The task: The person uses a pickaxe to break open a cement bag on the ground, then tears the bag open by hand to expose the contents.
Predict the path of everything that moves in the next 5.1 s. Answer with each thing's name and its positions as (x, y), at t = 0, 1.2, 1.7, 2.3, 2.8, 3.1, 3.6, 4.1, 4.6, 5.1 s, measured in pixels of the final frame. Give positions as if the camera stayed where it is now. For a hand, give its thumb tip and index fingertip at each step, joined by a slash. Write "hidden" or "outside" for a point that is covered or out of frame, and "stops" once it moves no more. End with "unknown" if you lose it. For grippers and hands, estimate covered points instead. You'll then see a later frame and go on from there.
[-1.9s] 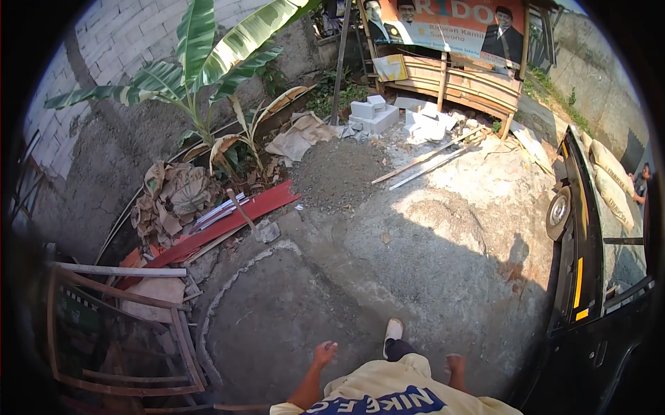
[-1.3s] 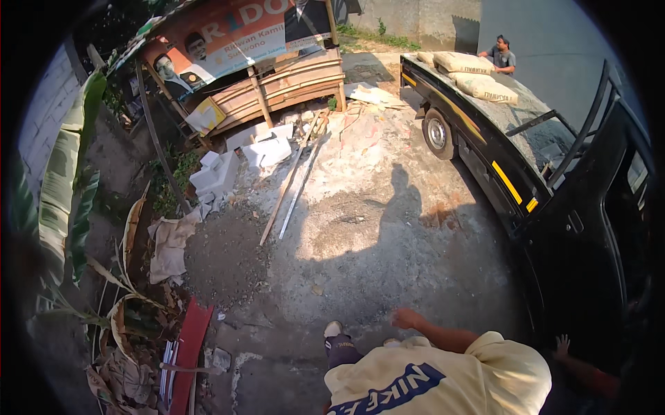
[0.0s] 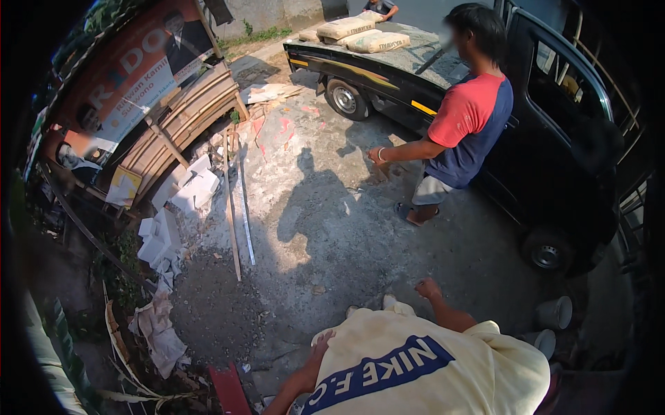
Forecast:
left hand: (340, 370)/(334, 337) (347, 354)/(348, 339) (350, 357)/(349, 342) (306, 308)/(292, 296) (316, 299)/(311, 289) (315, 292)/(313, 284) (318, 296)/(316, 294) (326, 333)/(322, 329) (320, 317)/(320, 317) (331, 364)/(330, 362)
right hand: (416, 287)/(417, 286) (408, 291)/(409, 289) (409, 294)/(409, 291) (411, 290)/(410, 288) (418, 295)/(418, 293) (419, 295)/(420, 291) (415, 292)/(415, 289) (413, 296)/(414, 294) (400, 280)/(398, 277) (425, 303)/(426, 301)

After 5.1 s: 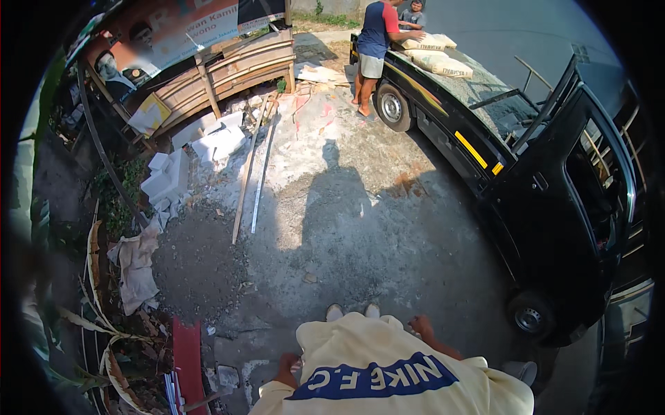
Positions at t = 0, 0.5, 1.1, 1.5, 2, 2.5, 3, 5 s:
left hand: (301, 352)/(299, 351) (299, 313)/(291, 310) (297, 328)/(294, 325) (300, 319)/(296, 314) (294, 321)/(293, 318) (301, 305)/(297, 302) (301, 316)/(296, 314) (308, 317)/(305, 313)
right hand: (409, 322)/(410, 320) (384, 288)/(383, 286) (407, 312)/(409, 312) (391, 294)/(390, 295) (389, 302)/(391, 300) (389, 299)/(390, 298) (398, 300)/(399, 299) (397, 302)/(398, 298)

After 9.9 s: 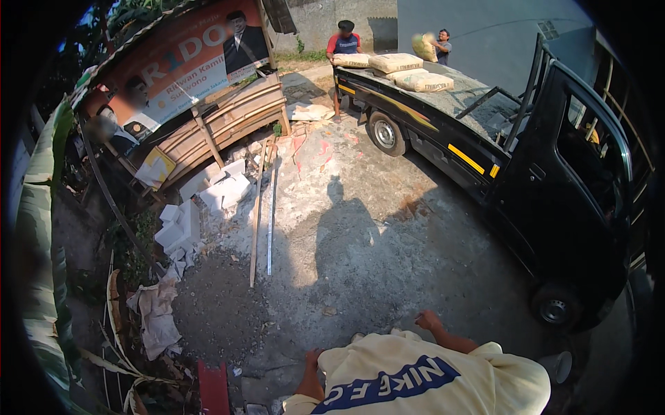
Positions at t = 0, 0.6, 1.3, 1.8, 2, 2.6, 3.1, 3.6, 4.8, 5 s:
left hand: (324, 348)/(319, 345) (322, 349)/(322, 348) (325, 350)/(321, 349) (326, 348)/(323, 347) (329, 350)/(328, 348) (333, 339)/(326, 337) (365, 338)/(359, 337) (404, 294)/(395, 292) (390, 222)/(383, 225) (387, 247)/(382, 252)
right hand: (415, 323)/(415, 319) (415, 321)/(415, 317) (415, 321)/(415, 318) (416, 319)/(416, 316) (417, 320)/(417, 316) (420, 314)/(420, 310) (459, 328)/(460, 326) (484, 307)/(483, 305) (461, 200)/(460, 202) (451, 206)/(452, 208)

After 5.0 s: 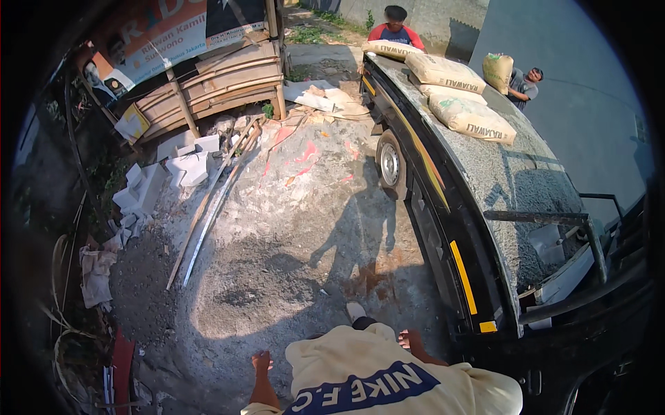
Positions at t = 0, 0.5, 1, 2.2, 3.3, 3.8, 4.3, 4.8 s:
left hand: (268, 351)/(264, 348) (306, 309)/(305, 309) (307, 322)/(308, 325) (350, 414)/outside outside outside outside outside
right hand: (399, 329)/(399, 333) (420, 257)/(419, 255) (413, 282)/(412, 282) (358, 326)/(355, 321) (347, 346)/(345, 342) (358, 344)/(355, 341) (355, 346)/(352, 343) (350, 354)/(346, 352)

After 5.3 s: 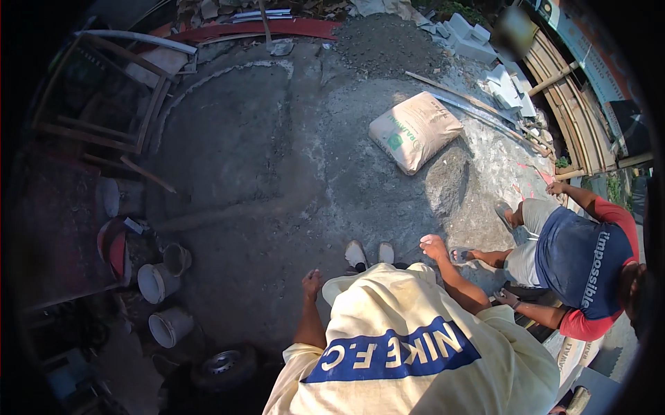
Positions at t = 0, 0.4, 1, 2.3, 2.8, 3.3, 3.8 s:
left hand: (317, 271)/(315, 271) (310, 280)/(310, 282) (238, 161)/(235, 168) (307, 23)/(305, 25) (337, 71)/(346, 78) (334, 31)/(334, 39) (311, 69)/(316, 76)
right hand: (420, 245)/(421, 241) (407, 214)/(406, 210) (351, 136)/(352, 135) (336, 41)/(341, 42) (247, 148)/(242, 153) (253, 41)/(250, 42) (210, 72)/(214, 72)

